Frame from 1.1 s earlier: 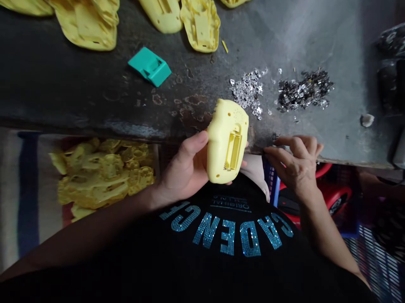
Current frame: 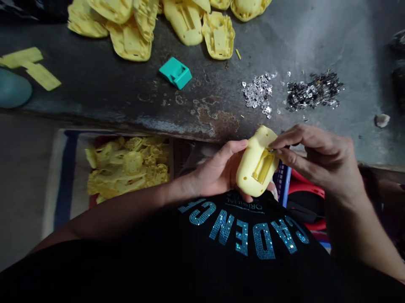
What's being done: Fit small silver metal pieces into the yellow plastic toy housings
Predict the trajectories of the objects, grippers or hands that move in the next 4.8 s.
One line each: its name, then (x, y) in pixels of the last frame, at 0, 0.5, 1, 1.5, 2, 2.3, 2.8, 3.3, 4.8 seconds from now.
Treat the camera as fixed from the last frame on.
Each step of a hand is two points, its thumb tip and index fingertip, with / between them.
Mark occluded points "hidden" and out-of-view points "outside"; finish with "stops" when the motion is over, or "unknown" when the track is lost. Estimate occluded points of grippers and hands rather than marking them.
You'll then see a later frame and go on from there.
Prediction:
left hand: (249, 138)/(278, 151) (253, 142)/(281, 151) (251, 143)/(278, 154) (250, 141)/(282, 153) (249, 144)/(279, 157) (245, 144)/(277, 157) (243, 141)/(277, 155) (243, 144)/(277, 157) (251, 141)/(278, 153)
right hand: (276, 152)/(272, 151) (275, 152)/(270, 157) (274, 153)/(272, 154) (283, 161)/(270, 150) (283, 164)/(270, 158) (281, 161)/(268, 158) (290, 158)/(278, 157) (282, 164)/(269, 163) (278, 150)/(278, 152)

